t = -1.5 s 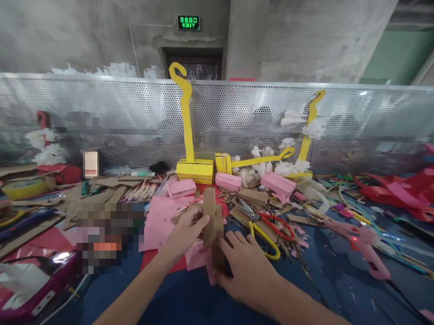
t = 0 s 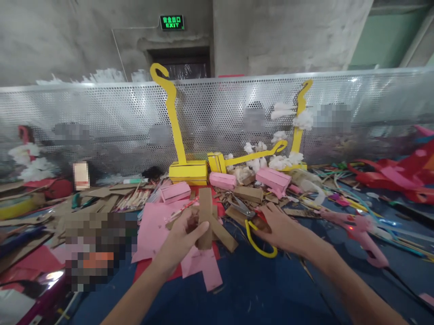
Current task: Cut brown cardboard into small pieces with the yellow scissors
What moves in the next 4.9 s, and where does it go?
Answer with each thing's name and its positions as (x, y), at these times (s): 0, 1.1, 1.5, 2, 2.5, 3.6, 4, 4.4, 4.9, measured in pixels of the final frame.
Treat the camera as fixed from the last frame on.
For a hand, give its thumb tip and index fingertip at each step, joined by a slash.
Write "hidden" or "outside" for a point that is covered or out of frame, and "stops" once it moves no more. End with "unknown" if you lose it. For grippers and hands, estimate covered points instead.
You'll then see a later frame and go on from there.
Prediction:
scissors with yellow and red handles: (255, 225) (248, 213) (209, 247) (201, 253) (205, 249) (237, 235) (236, 238) (235, 238) (233, 240)
brown cardboard strip: (205, 218) (195, 209) (188, 204) (189, 208) (191, 210) (196, 229) stops
left hand: (210, 221)/(209, 213) (198, 211)/(198, 207) (188, 204)/(191, 200) (190, 205)/(192, 202) (193, 208)/(195, 204) (204, 216)/(202, 229) (205, 218)/(200, 232) stops
right hand: (257, 227)/(257, 218) (243, 209)/(242, 211) (216, 251)/(214, 244) (211, 267)/(211, 257) (212, 257)/(214, 253) (235, 242)/(239, 229) (234, 246)/(242, 233) (234, 249)/(244, 235) (231, 249)/(243, 239)

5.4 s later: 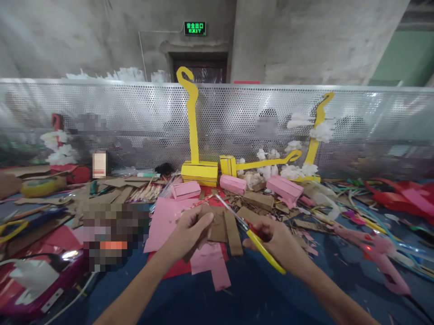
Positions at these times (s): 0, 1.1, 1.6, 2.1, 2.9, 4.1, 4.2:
scissors with yellow and red handles: (251, 234) (257, 226) (251, 234) (228, 254) stops
brown cardboard strip: (203, 226) (209, 223) (209, 222) (206, 219) (203, 217) (201, 213) (200, 213)
left hand: (212, 214)/(208, 227) (211, 207)/(208, 203) (208, 204)/(207, 208) (205, 202)/(205, 203) (202, 200)/(203, 197) (200, 198)/(198, 194) (199, 197)/(198, 193)
right hand: (243, 243)/(257, 239) (248, 228)/(249, 229) (243, 237)/(238, 242) (228, 274)/(218, 268) (242, 297)/(215, 278) (222, 294)/(215, 278) (227, 288)/(215, 273)

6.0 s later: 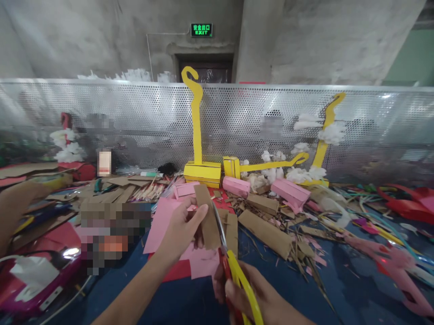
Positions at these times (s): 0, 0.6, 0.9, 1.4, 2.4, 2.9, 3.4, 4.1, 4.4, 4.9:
scissors with yellow and red handles: (229, 257) (230, 257) (229, 258) (228, 258) (232, 257) (229, 256) (232, 257) (231, 255) (234, 255) (237, 250)
brown cardboard strip: (207, 217) (207, 217) (207, 218) (208, 219) (214, 226) (212, 225) (214, 225) (215, 228) (218, 231) (222, 238)
left hand: (208, 205)/(206, 207) (208, 206)/(208, 208) (208, 206)/(209, 205) (210, 208)/(212, 205) (215, 213)/(218, 215) (214, 211)/(217, 210) (216, 213)/(218, 214) (216, 215)/(220, 213) (222, 219)/(224, 217) (226, 224)/(229, 223)
right hand: (226, 284)/(217, 279) (235, 272)/(215, 274) (237, 283)/(212, 280) (229, 274)/(213, 276) (235, 281)/(216, 271) (230, 278)/(214, 270) (231, 283)/(218, 274) (231, 276)/(216, 277) (231, 279)/(219, 275) (240, 265)/(222, 260)

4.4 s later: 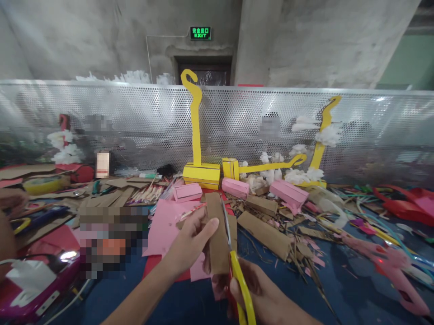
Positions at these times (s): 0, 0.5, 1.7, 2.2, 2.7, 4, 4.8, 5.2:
scissors with yellow and red handles: (233, 256) (237, 251) (240, 249) (238, 250) hidden (246, 246) stops
brown cardboard strip: (218, 233) (222, 240) hidden hidden (209, 223) (203, 205) (205, 204) (208, 208)
right hand: (231, 281)/(219, 276) (240, 267)/(221, 261) (243, 261)/(223, 260) (236, 261)/(223, 269) unknown

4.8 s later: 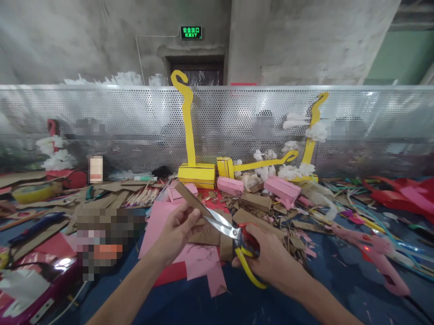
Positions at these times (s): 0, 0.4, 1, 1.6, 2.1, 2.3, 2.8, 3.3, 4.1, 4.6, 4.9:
brown cardboard strip: (197, 204) (200, 208) (204, 211) (206, 215) (206, 215) (208, 218) (208, 218) (209, 220) (206, 217) stops
left hand: (202, 211)/(205, 203) (206, 215)/(210, 207) (210, 219)/(215, 213) (215, 224)/(217, 217) (216, 226)/(218, 220) (218, 230)/(219, 225) (216, 228)/(218, 218) (217, 229)/(218, 228) (209, 220)/(210, 214) stops
right hand: (238, 256)/(246, 245) (236, 255)/(247, 247) (237, 256)/(244, 240) (237, 254)/(244, 237) (235, 250)/(247, 245) (235, 253)/(242, 238) (237, 249)/(252, 247) stops

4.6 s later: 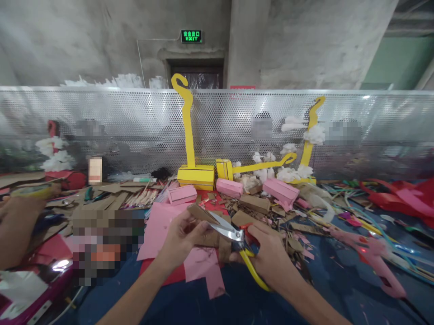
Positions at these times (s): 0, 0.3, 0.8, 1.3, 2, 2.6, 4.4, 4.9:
scissors with yellow and red handles: (243, 243) (243, 242) (244, 245) (243, 238) (254, 231) (253, 233) (241, 253) (240, 253)
brown cardboard strip: (205, 218) (206, 218) (208, 222) (196, 208) (198, 213) (208, 221) hidden (205, 230)
left hand: (208, 222)/(209, 215) (209, 222)/(209, 217) (212, 227)/(213, 223) (194, 208)/(193, 199) (195, 206)/(193, 202) (206, 215)/(202, 212) unknown
right hand: (234, 248)/(250, 247) (235, 249)/(246, 241) (236, 250)/(252, 250) (241, 245)/(246, 237) (244, 226)/(243, 238) (237, 236)/(238, 241) (232, 263)/(244, 256) (229, 263)/(246, 260)

